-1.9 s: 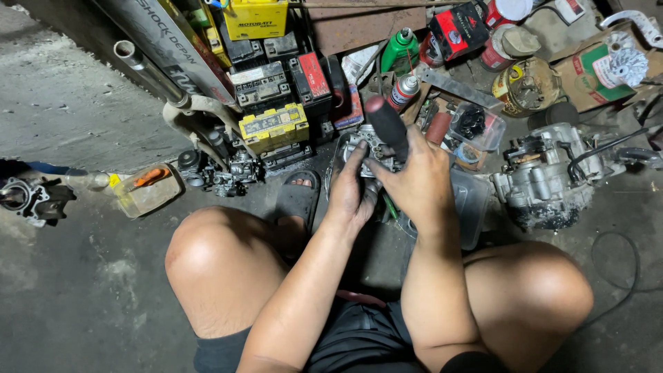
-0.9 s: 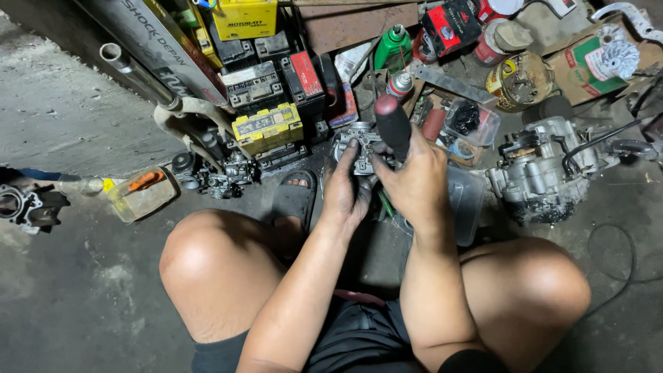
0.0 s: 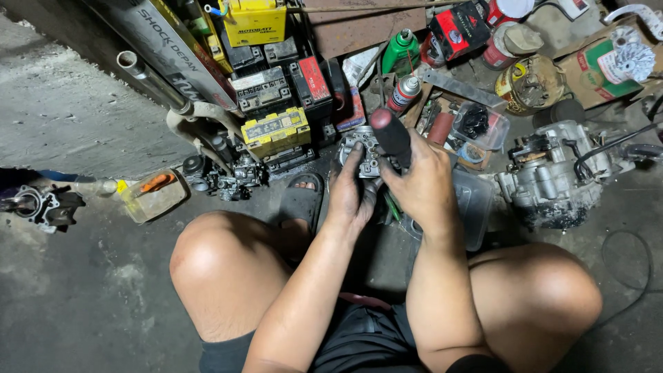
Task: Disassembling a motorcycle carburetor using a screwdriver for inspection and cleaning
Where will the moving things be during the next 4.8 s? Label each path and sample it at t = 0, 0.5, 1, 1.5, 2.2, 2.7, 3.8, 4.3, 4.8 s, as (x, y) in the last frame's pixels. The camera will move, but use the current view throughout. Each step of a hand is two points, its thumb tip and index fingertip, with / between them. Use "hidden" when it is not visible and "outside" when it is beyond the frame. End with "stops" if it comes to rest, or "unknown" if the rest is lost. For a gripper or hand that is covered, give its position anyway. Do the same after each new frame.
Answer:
silver motorcycle carburetor: (363, 152) (363, 152) (335, 149) (324, 147) (343, 156) (367, 166) (367, 146) (368, 148) (371, 156)
black and red screwdriver: (392, 136) (397, 136) (431, 120) (368, 145) (415, 114) (426, 119) (454, 102) (458, 122) (472, 152)
left hand: (365, 143)/(339, 154) (360, 143)/(339, 155) (317, 135)/(329, 135) (308, 133)/(319, 135) (315, 140)/(335, 135) (336, 146)/(345, 131) (350, 127)/(361, 128) (352, 129)/(362, 130) (359, 133)/(367, 135)
right hand: (384, 162)/(392, 145) (384, 160)/(394, 145) (410, 150)/(425, 139) (366, 174)/(371, 162) (393, 137)/(395, 136) (382, 164)/(400, 146) (440, 126)/(429, 116) (432, 144)/(438, 130) (432, 167)/(448, 169)

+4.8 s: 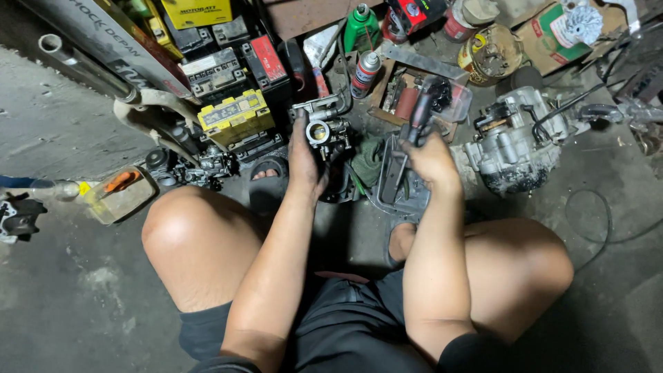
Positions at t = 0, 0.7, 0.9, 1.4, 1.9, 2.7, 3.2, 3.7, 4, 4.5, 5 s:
silver motorcycle carburetor: (323, 128) (327, 129) (326, 129) (332, 133) (349, 141) (343, 139) (340, 137) (340, 137) (337, 136) (324, 131) (299, 130)
black and red screwdriver: (420, 116) (400, 141) (393, 137) stops
green-handled cleaning toothbrush: (357, 182) (357, 182) (357, 182) (357, 182) (357, 182) (357, 182) (357, 182) (357, 182) (357, 182) (357, 182) (364, 169)
clear rectangular plastic container: (413, 180) (413, 180) (418, 178) (414, 175) (420, 171) (422, 168) (423, 165) (426, 163) (429, 162) (402, 160) (402, 160)
flat dark grey bar: (393, 178) (393, 178) (403, 162) (399, 163) (401, 158) (404, 155) (407, 153) (410, 153) (411, 153) (413, 143) (413, 143)
left hand: (306, 105)/(318, 108) (309, 108)/(321, 112) (308, 108)/(321, 111) (318, 108)/(328, 111) (338, 115)/(343, 117) (332, 115)/(336, 119) (325, 114)/(330, 117) (329, 114)/(332, 117) (326, 113)/(329, 115) (311, 107)/(321, 114) (276, 98)/(299, 107)
right hand: (389, 137)/(407, 139) (394, 160)/(406, 158) (402, 151)/(422, 160) (381, 156)/(398, 165) (366, 166)/(395, 152) (378, 158)/(408, 154) (386, 154)/(428, 150) (391, 151)/(444, 145) (393, 155)/(440, 150) (399, 135)/(438, 136) (356, 174)/(358, 171)

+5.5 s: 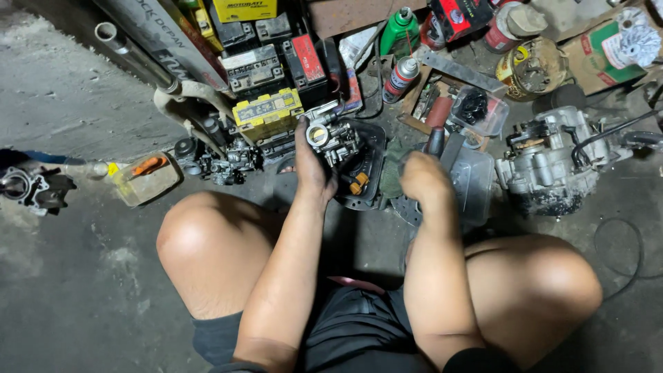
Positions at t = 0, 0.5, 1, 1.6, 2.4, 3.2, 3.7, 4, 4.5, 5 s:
silver motorcycle carburetor: (328, 136) (339, 135) (346, 138) (348, 121) (355, 124) (352, 124) (357, 113) (361, 120) (369, 130) (373, 133)
green-handled cleaning toothbrush: (404, 166) (413, 145) (411, 147) (423, 137) (417, 145) (411, 147) (411, 141) (418, 148) (416, 170) (420, 162)
left hand: (304, 110)/(331, 112) (316, 108)/(334, 106) (348, 118)/(319, 125) (365, 110)/(332, 113) (377, 131)/(350, 111) (374, 131)/(343, 114) (385, 117)/(352, 102) (382, 123)/(356, 110) (389, 131)/(361, 114) (400, 132)/(363, 120)
right hand: (407, 176)/(412, 174) (419, 143)/(416, 143) (420, 145)/(424, 137) (435, 139)/(433, 136) (425, 146)/(420, 137) (416, 156)/(412, 148) (414, 148)/(410, 141) (424, 154)/(424, 143) (420, 175)/(420, 160) (424, 168)/(422, 153)

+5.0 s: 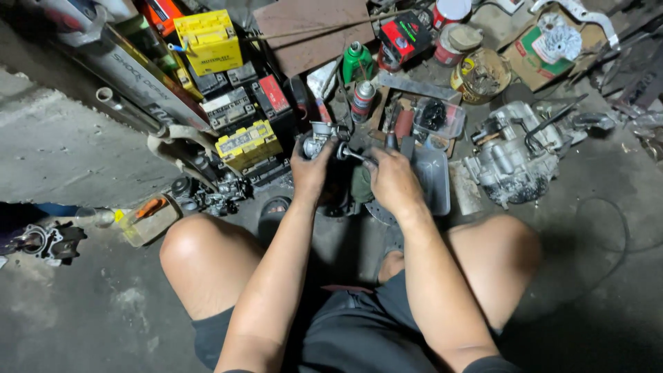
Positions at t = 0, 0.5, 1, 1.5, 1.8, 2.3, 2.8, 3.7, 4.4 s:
silver motorcycle carburetor: (324, 142) (322, 160) (323, 159) (327, 150) (332, 142) (325, 123) (325, 131) (319, 137) (318, 146)
green-handled cleaning toothbrush: (363, 159) (357, 178) (356, 181) (354, 176) (359, 170) (349, 150) (348, 155) (337, 174) (333, 178)
left hand: (343, 137)/(316, 134) (344, 164)/(316, 152) (340, 162)/(312, 149) (338, 155)/(317, 139) (343, 142)/(320, 134) (328, 119)/(313, 117) (327, 126)/(312, 121) (298, 129)/(300, 124) (295, 130)/(315, 131)
right hand: (369, 163)/(367, 153) (363, 182)/(358, 177) (360, 184)/(354, 181) (360, 179)/(354, 176) (361, 178)/(361, 174) (353, 153)/(349, 150) (353, 159)/(348, 158) (344, 179)/(340, 177) (336, 178)/(336, 176)

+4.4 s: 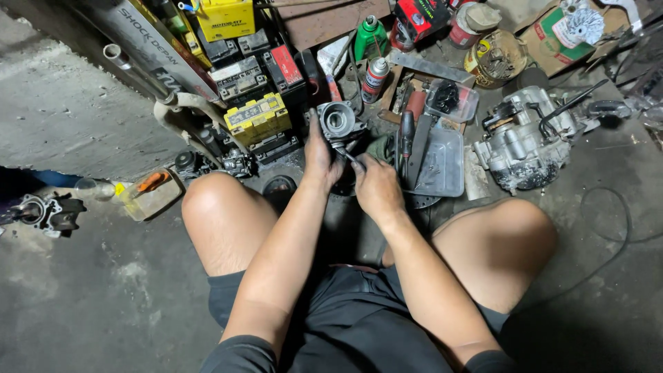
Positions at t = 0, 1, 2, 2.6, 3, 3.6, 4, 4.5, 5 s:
silver motorcycle carburetor: (338, 125) (315, 121) (329, 121) (331, 117) (331, 114) (331, 114) (330, 112) (337, 114) (338, 118)
green-handled cleaning toothbrush: (352, 160) hidden (383, 127) (375, 133) (375, 132) (369, 144) (371, 135) (360, 136) (364, 142)
left hand: (315, 107)/(334, 109) (292, 113)/(307, 113) (311, 104)/(310, 104) (318, 104)/(310, 102) (317, 103)/(306, 101) (317, 101)/(309, 101) (320, 97)/(310, 100) (328, 101)/(325, 99) (328, 103)/(333, 104)
right hand: (355, 160)/(355, 158) (365, 158)/(362, 157) (402, 140)/(399, 133) (384, 142)/(382, 137) (387, 140)/(384, 135) (381, 149)/(376, 147) (379, 146)/(374, 144) (366, 141)/(359, 140) (381, 154)/(374, 152)

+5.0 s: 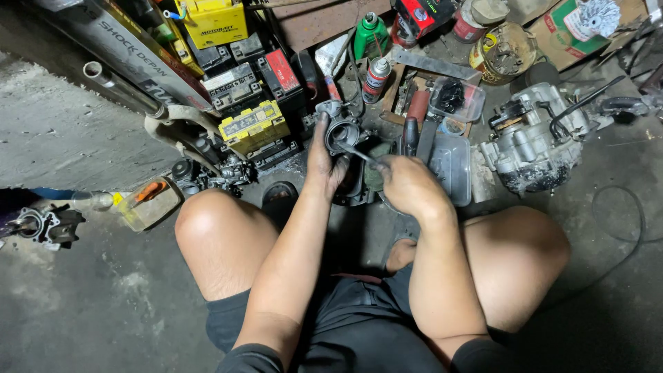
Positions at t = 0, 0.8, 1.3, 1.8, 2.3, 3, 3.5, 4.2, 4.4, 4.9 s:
silver motorcycle carburetor: (338, 128) (330, 121) (338, 122) (335, 121) (306, 120) (302, 122) (319, 119) (325, 122) stops
green-handled cleaning toothbrush: (366, 157) (368, 139) (372, 146) (370, 149) (387, 146) (377, 143) (370, 141) (365, 151) (367, 143) (368, 149)
left hand: (327, 114)/(333, 114) (320, 106)/(318, 105) (347, 113)/(320, 106) (342, 116)/(318, 106) (298, 110)/(286, 122) (276, 111)/(294, 110) (301, 109)/(301, 113) (307, 111)/(294, 129) (308, 105)/(294, 121) (309, 110)/(296, 116)
right hand: (384, 171)/(377, 167) (378, 144)/(375, 140) (375, 149)/(374, 142) (375, 155)/(368, 162) (396, 155)/(397, 152) (373, 153)/(377, 152) (385, 149)/(385, 142) (377, 158)/(374, 157) (378, 152)/(378, 148) (377, 159)/(373, 162)

